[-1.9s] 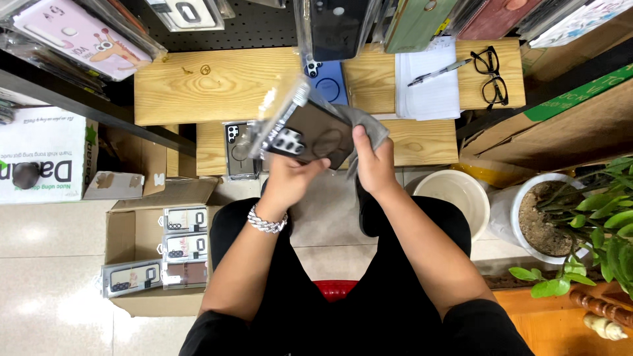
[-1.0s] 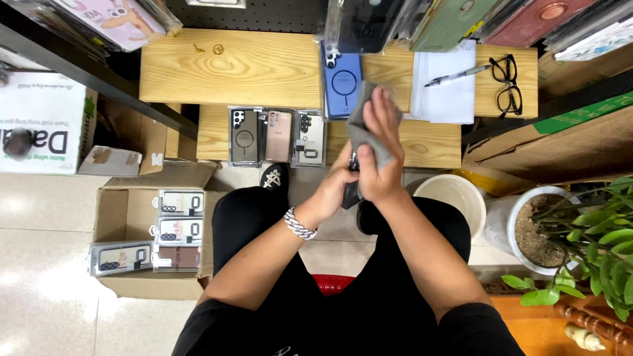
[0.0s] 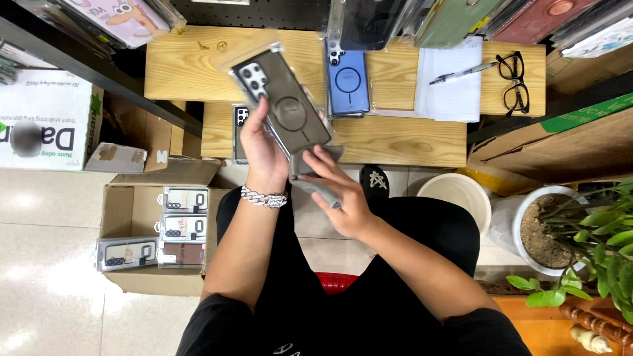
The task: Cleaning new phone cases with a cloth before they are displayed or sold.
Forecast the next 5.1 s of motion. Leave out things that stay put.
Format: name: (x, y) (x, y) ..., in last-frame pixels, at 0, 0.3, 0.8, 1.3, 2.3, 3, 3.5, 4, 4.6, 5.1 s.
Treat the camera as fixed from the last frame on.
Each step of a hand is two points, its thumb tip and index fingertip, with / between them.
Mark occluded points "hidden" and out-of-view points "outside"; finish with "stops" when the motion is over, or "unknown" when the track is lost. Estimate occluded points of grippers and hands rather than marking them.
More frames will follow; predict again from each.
smoky black phone case in plastic sleeve: (283, 107) (276, 104) (295, 107) (304, 112) (365, 174) (330, 120) (367, 180) (351, 145) (350, 172) (338, 136)
gray cleaning cloth: (316, 176) (353, 161) (345, 170) (367, 153) (386, 116) (329, 155) (380, 123) (412, 109) (375, 124) (401, 126)
left hand: (269, 97)/(273, 81) (282, 115)/(272, 96) (316, 119)/(294, 95) (313, 128)/(292, 101) (375, 187)/(370, 141) (279, 121)/(299, 81) (375, 177)/(367, 128) (340, 157)/(330, 112) (348, 158)/(351, 120) (328, 140)/(326, 110)
right hand: (311, 192)/(297, 177) (370, 145)/(363, 140) (353, 155)/(351, 142) (366, 135)/(363, 130) (380, 125)/(381, 93) (308, 194)/(307, 152) (376, 134)/(381, 94) (413, 115)/(416, 113) (352, 159)/(362, 114) (407, 127)/(395, 114)

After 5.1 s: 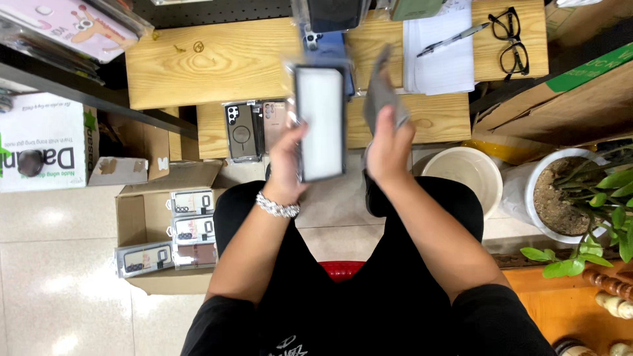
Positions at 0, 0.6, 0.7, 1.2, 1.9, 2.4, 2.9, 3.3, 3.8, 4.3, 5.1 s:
smoky black phone case in plastic sleeve: (320, 123) (283, 105) (276, 106) (320, 126) (334, 146) (275, 110) (335, 139) (327, 144) (328, 149) (329, 155) (324, 145)
gray cleaning cloth: (382, 104) (299, 153) (300, 153) (327, 124) (373, 102) (317, 148) (356, 96) (368, 107) (347, 129) (359, 118) (372, 117)
left hand: (309, 128)/(306, 97) (253, 107)/(290, 93) (244, 105)/(282, 89) (290, 121)/(318, 109) (321, 152)/(318, 104) (245, 99)/(260, 80) (329, 142)/(317, 98) (323, 135)/(324, 99) (325, 142)/(338, 116) (324, 151)/(343, 125) (320, 135)/(319, 100)
right hand: (388, 104)/(376, 92) (288, 199)/(274, 169) (296, 196)/(280, 167) (310, 161)/(303, 123) (374, 92)/(368, 68) (313, 161)/(311, 128) (352, 115)/(358, 81) (380, 98)/(374, 78) (314, 149)/(307, 123) (337, 126)/(334, 98) (384, 97)/(379, 78)

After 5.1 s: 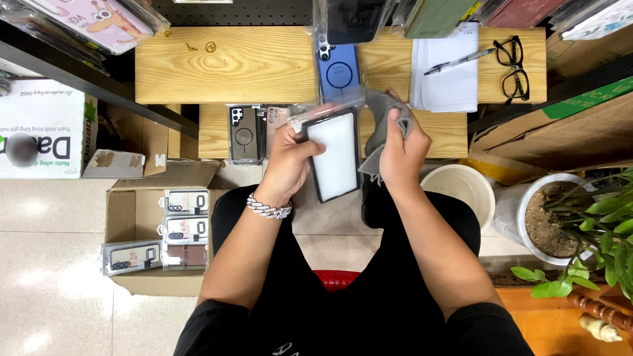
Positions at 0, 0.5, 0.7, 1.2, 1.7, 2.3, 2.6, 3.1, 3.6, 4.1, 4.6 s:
smoky black phone case in plastic sleeve: (333, 154) (327, 173) (328, 173) (335, 154) (332, 189) (345, 169) (335, 162) (316, 143) (324, 114) (310, 103) (322, 111)
gray cleaning cloth: (382, 131) (342, 123) (343, 132) (366, 129) (342, 132) (367, 118) (362, 124) (349, 139) (363, 126) (374, 115) (353, 120)
left hand: (330, 145)/(332, 110) (331, 145)/(328, 108) (340, 149)/(340, 118) (331, 148)/(327, 101) (339, 155)/(345, 127) (343, 164)/(347, 118) (332, 153)/(331, 104) (294, 124)/(286, 79) (313, 118)/(316, 103) (293, 110)/(287, 87) (301, 105)/(312, 87)
right hand: (395, 112)/(391, 94) (326, 163)/(320, 130) (324, 169)/(317, 139) (375, 127)/(358, 112) (327, 172)/(315, 137) (367, 125)/(367, 97) (357, 131)/(349, 131) (342, 138)/(345, 162) (354, 130)/(347, 142) (388, 120)/(377, 115) (351, 134)/(352, 105)

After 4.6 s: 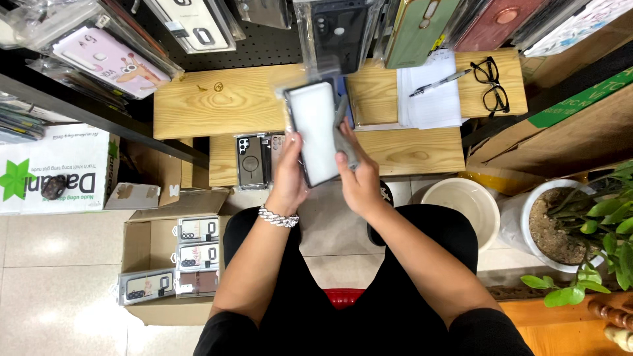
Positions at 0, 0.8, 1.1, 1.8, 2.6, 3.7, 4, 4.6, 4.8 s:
smoky black phone case in plastic sleeve: (316, 133) (344, 181) (334, 182) (321, 131) (267, 124) (296, 121) (323, 129) (341, 186) (350, 181)
gray cleaning cloth: (344, 138) (360, 121) (349, 130) (324, 153) (336, 164) (358, 153) (347, 162) (346, 127) (357, 127)
left hand: (297, 129)/(307, 113) (344, 149)/(342, 124) (319, 146)/(334, 132) (283, 135)/(319, 133) (244, 117)/(269, 101) (272, 133)/(271, 113) (308, 133)/(304, 113) (339, 155)/(342, 131) (358, 175)/(352, 134)
right hand: (342, 151)/(342, 125) (342, 153)/(346, 112) (330, 164)/(328, 129) (310, 193)/(298, 162) (345, 162)/(332, 148) (384, 140)/(365, 133) (348, 155)/(337, 133) (338, 164)/(329, 127) (358, 151)/(343, 119)

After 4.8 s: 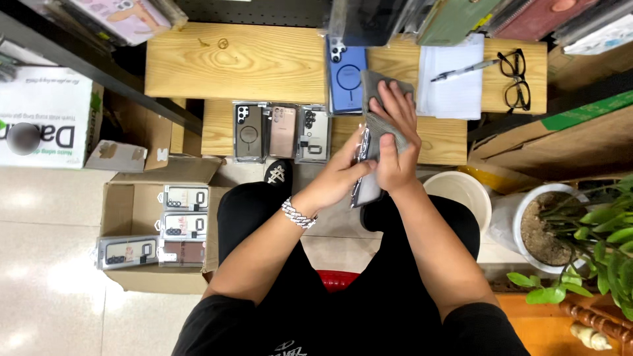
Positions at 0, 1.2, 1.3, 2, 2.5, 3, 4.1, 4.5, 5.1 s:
smoky black phone case in plastic sleeve: (365, 168) (364, 100) (349, 98) (327, 93) (297, 93) (333, 99) (353, 83) (348, 77) (348, 77)
gray cleaning cloth: (386, 111) (360, 120) (347, 130) (337, 155) (362, 161) (387, 140) (445, 104) (449, 89) (442, 95)
left hand: (375, 163)/(373, 118) (315, 105)/(352, 105) (305, 104)/(339, 104) (304, 102)/(336, 91) (284, 92)/(279, 89) (324, 109)/(312, 103) (330, 64)/(323, 51) (304, 81)/(302, 85) (335, 159)/(308, 142)
right hand: (385, 138)/(370, 100) (340, 161)/(335, 117) (331, 173)/(321, 133) (348, 177)/(317, 158) (407, 146)/(380, 131) (388, 150)/(387, 115) (502, 93)/(475, 85) (503, 77)/(474, 70) (496, 76)/(474, 69)

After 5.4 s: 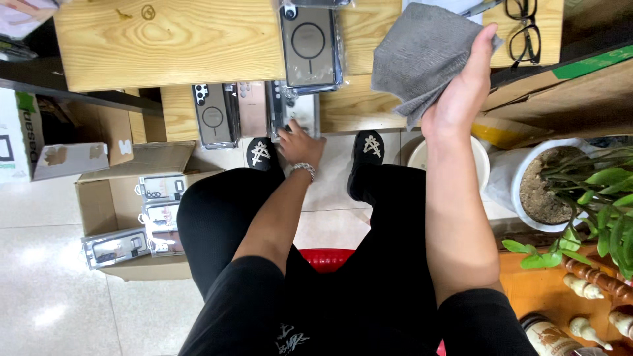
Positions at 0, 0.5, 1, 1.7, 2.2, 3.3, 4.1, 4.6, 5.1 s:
gray cleaning cloth: (425, 59) (448, 59) (428, 56) (390, 105) (377, 106) (341, 108) (368, 123) (351, 107) (299, 156)
clear phone case in retail box: (302, 111) (364, 133) (367, 75) (326, 135) (321, 151) (312, 174) (274, 115) (326, 185) (298, 120)
left hand: (325, 140)/(295, 124) (379, 182)/(344, 152) (358, 115)/(321, 94) (296, 117)/(328, 79) (309, 152)/(332, 73) (298, 103)/(343, 97) (234, 74)/(288, 52) (308, 123)/(345, 101) (244, 85)/(325, 82)
right hand: (493, 32)/(464, 19) (520, 40)/(488, 35) (397, 34)/(390, 50) (377, 86)/(357, 106) (392, 90)/(374, 88) (309, 166)/(301, 110) (410, 114)/(385, 93) (330, 163)/(334, 96) (287, 206)/(265, 168)

